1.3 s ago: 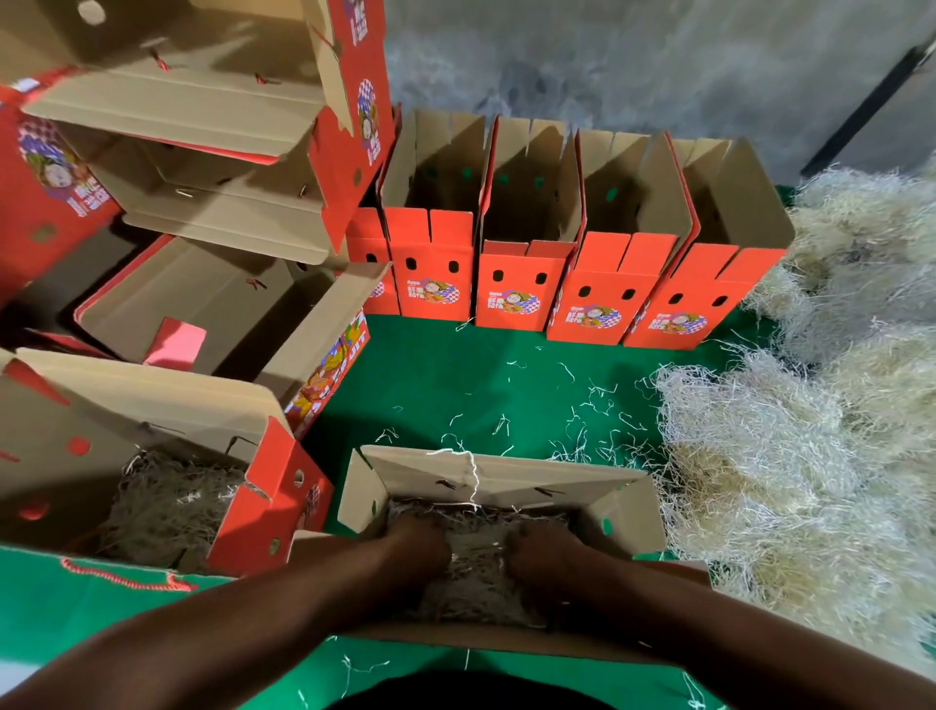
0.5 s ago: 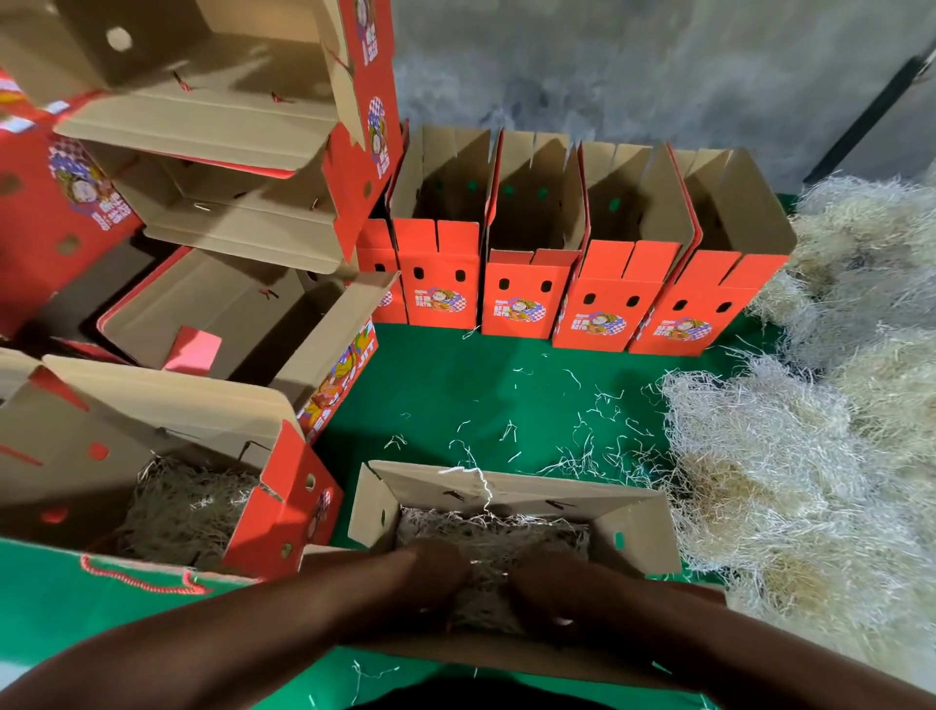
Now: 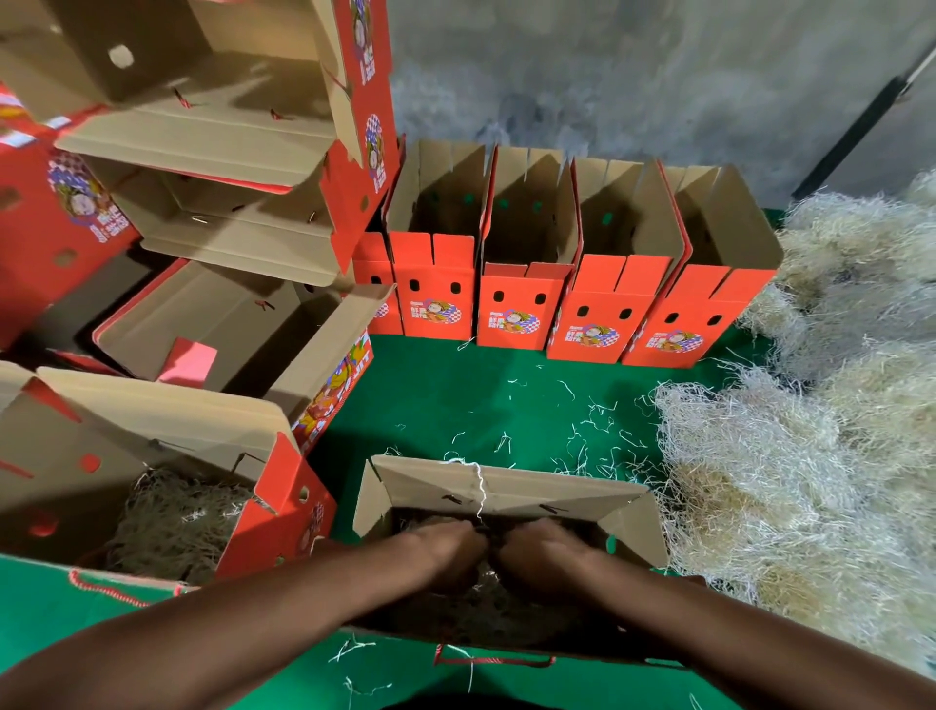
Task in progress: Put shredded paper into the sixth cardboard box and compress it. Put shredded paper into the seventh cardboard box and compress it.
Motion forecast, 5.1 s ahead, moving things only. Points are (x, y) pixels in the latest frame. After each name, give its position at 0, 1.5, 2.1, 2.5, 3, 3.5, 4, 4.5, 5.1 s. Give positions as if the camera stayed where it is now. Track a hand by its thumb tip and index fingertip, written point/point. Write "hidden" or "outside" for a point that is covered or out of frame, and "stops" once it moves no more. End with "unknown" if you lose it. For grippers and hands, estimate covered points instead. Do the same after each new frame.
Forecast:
red cardboard box lined with shredded paper: (505, 556) (511, 575) (479, 562) (381, 548) (301, 539) (283, 532) stops
empty red cardboard box with open flaps: (246, 348) (246, 348) (246, 348) (246, 348) (246, 348) (235, 343) (269, 347) (459, 387) (601, 512)
left hand: (464, 576)/(466, 564) (586, 492)/(602, 465) (560, 492)/(563, 474) (466, 472)/(469, 460) (389, 446)/(404, 446) (352, 377)/(327, 348) (380, 356)/(377, 348) (521, 406)/(508, 418) (603, 524)/(612, 510)
right hand: (512, 568)/(516, 564) (693, 481)/(682, 468) (629, 574)/(606, 579) (520, 527)/(497, 530) (441, 524)/(425, 524) (515, 512)/(512, 498) (542, 493)/(535, 498) (591, 489)/(580, 489) (738, 448)/(721, 453)

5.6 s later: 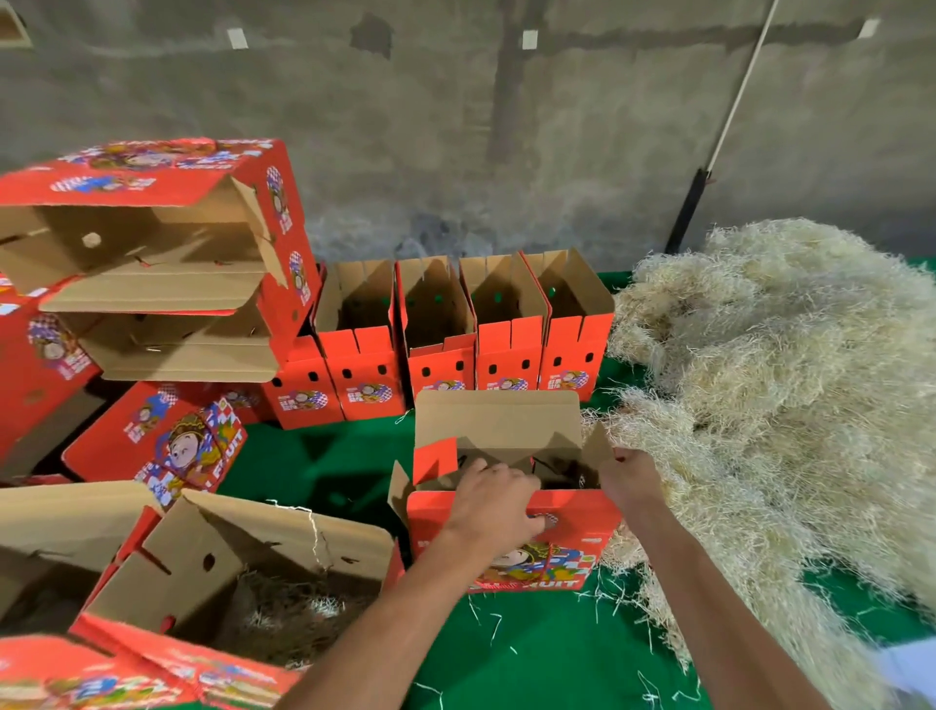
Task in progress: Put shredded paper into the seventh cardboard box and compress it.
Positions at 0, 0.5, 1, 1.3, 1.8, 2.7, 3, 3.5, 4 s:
empty red cardboard box with open flaps: (507, 501) (505, 497) (510, 493) (527, 498) (543, 509) (565, 511) (565, 509) (555, 500) (555, 500)
bunch of white shredded paper: hidden hidden hidden hidden hidden (631, 417) (623, 399) (626, 272) (564, 420)
left hand: (549, 512)/(529, 501) (494, 499)/(433, 443) (449, 425)/(424, 414) (494, 474)/(451, 419) (475, 480)/(443, 428) (521, 436)/(518, 396) (551, 427)/(552, 394) (592, 364)/(576, 353) (574, 422)/(527, 428)
right hand: (608, 469)/(593, 470) (600, 449)/(599, 452) (605, 459)/(602, 468) (645, 478)/(634, 465) (663, 436)/(655, 434) (646, 426)/(647, 405) (635, 406)/(634, 389) (640, 268)/(633, 267) (626, 396)/(597, 401)

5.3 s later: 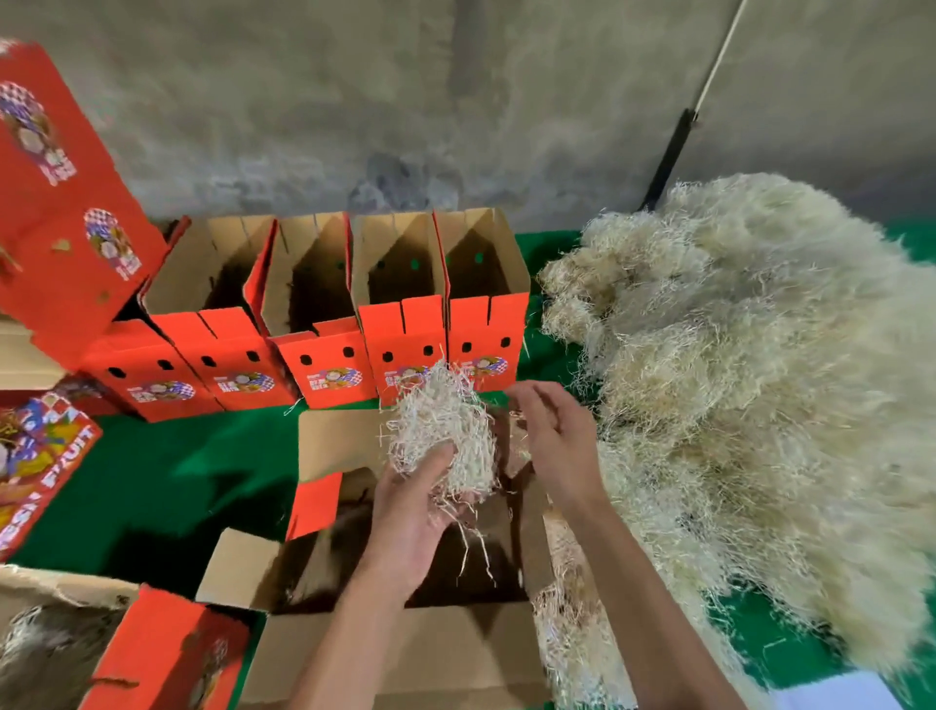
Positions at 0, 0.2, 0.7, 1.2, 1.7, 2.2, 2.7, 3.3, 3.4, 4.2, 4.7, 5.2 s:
bunch of white shredded paper: (442, 435) (459, 400) (455, 374) (429, 401) (381, 340) (382, 390) (377, 442) (395, 442) (401, 470) (411, 450) (414, 462) (389, 454)
left hand: (457, 454)/(432, 445) (475, 409)/(432, 415) (474, 374)/(412, 388) (448, 397)/(387, 413) (388, 404)/(338, 417) (328, 427)/(362, 419) (344, 454)/(311, 459) (380, 432)/(381, 435) (382, 433)/(384, 447) (348, 408)/(354, 433) (332, 379)/(343, 404) (298, 390)/(351, 394)
right hand: (521, 388)/(508, 388) (563, 385)/(559, 374) (548, 415)/(547, 408) (546, 272)/(567, 259) (446, 129)/(461, 130) (378, 296)/(395, 296) (414, 414)/(426, 393) (402, 432)/(403, 455) (408, 435)/(412, 446) (453, 398)/(443, 426) (465, 409)/(460, 437) (451, 397)/(449, 415)

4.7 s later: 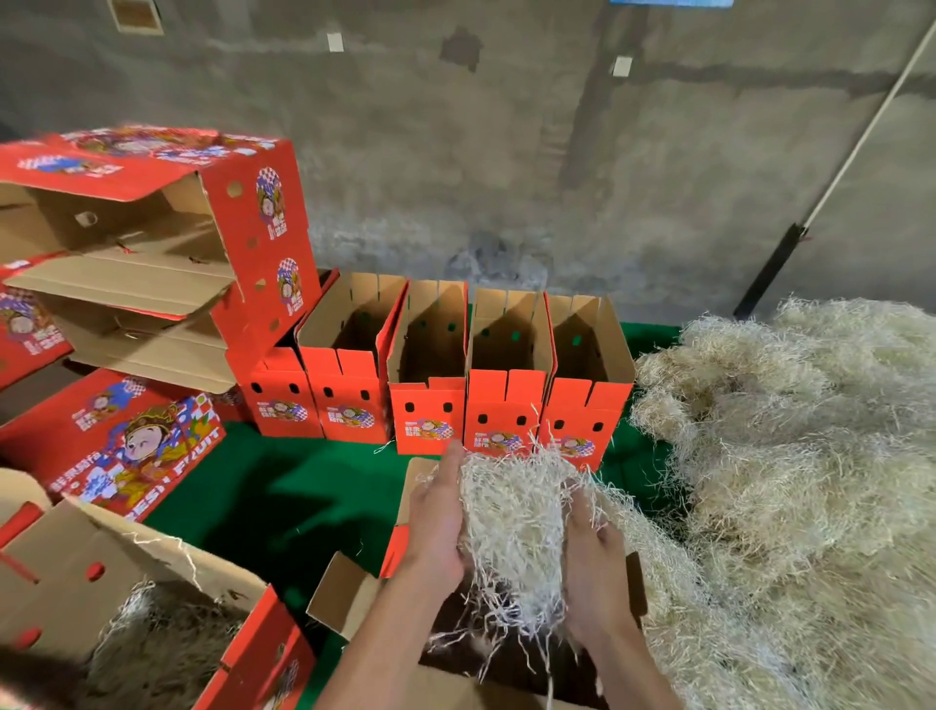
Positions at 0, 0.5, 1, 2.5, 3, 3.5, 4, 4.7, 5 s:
bunch of white shredded paper: (515, 530) (493, 516) (486, 472) (513, 517) (532, 519) (515, 493) (502, 506) (499, 511) (494, 512)
left hand: (462, 435)/(452, 458) (428, 438)/(464, 450) (453, 463)/(457, 454) (478, 476)/(489, 483) (516, 482)/(500, 507) (482, 447)/(477, 452) (470, 441)/(475, 463) (469, 470)/(464, 483) (456, 460)/(463, 469)
right hand: (574, 489)/(559, 515) (565, 474)/(553, 491) (550, 480)/(532, 500) (555, 470)/(553, 540) (587, 443)/(571, 501) (565, 477)/(565, 527) (543, 466)/(552, 503) (543, 464)/(537, 527) (537, 475)/(542, 472)

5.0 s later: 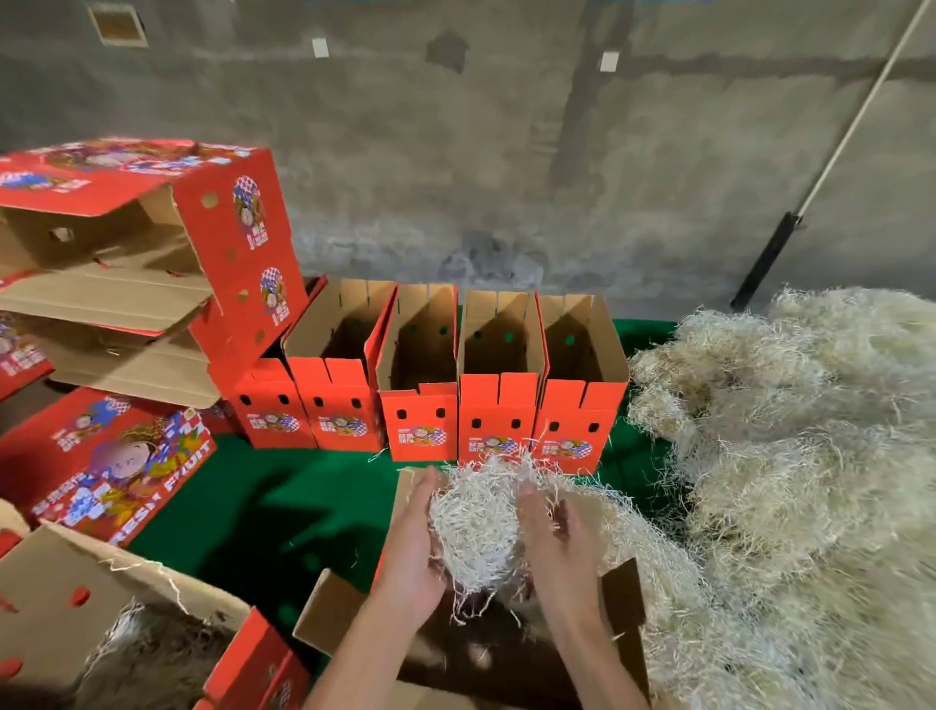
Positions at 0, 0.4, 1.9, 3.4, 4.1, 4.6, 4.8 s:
bunch of white shredded paper: (486, 524) (487, 544) (525, 546) (507, 545) (455, 548) (502, 533) (485, 532)
left hand: (445, 471)/(454, 479) (439, 485)/(446, 488) (509, 494)/(491, 508) (471, 515)/(447, 517) (405, 444)/(397, 468) (438, 476)/(418, 501) (417, 439)/(400, 468)
right hand: (527, 485)/(535, 480) (508, 510)/(510, 501) (565, 451)/(574, 505) (569, 466)/(599, 465) (508, 529)/(494, 541) (562, 458)/(569, 525) (552, 495)/(543, 500)

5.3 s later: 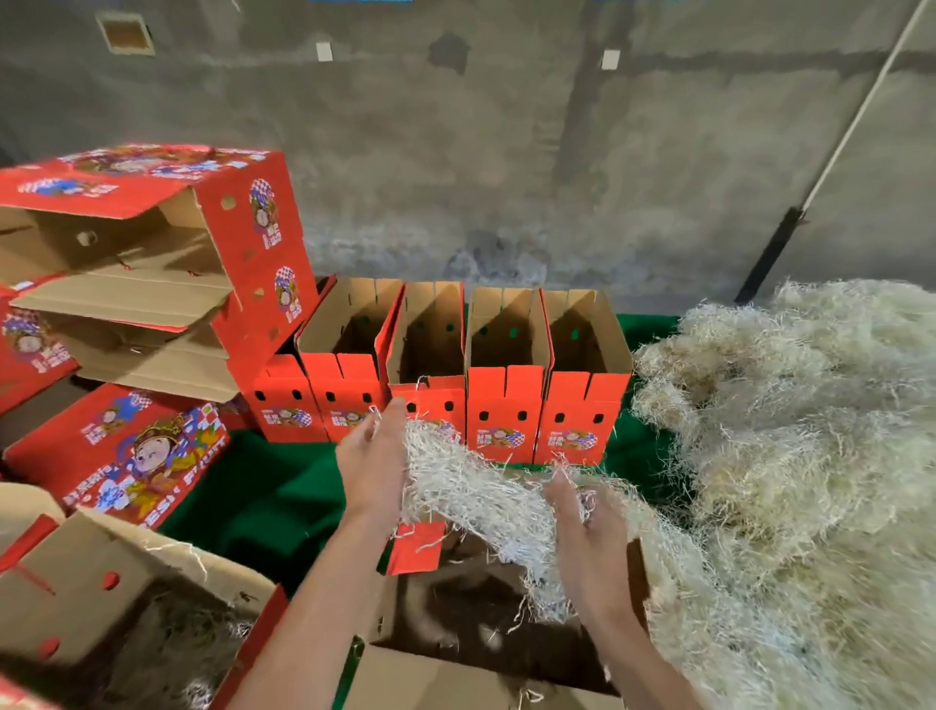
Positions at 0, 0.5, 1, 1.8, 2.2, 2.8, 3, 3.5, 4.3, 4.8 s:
bunch of white shredded paper: (486, 501) (477, 510) (480, 497) (492, 503) (536, 488) (534, 494) (524, 511) (515, 492) (518, 484) (522, 467)
left hand: (401, 399)/(388, 442) (384, 408)/(374, 443) (375, 422)/(398, 438) (493, 472)/(440, 485) (527, 530)/(514, 487) (495, 436)/(510, 447) (438, 408)/(436, 432) (443, 406)/(459, 420) (469, 376)/(496, 416) (453, 412)/(454, 413)
right hand: (561, 481)/(543, 508) (565, 489)/(556, 496) (584, 491)/(589, 539) (541, 530)/(553, 592) (551, 467)/(558, 474) (550, 436)/(541, 443) (606, 421)/(605, 476) (573, 417)/(585, 462) (582, 404)/(555, 422) (542, 448)/(536, 454)

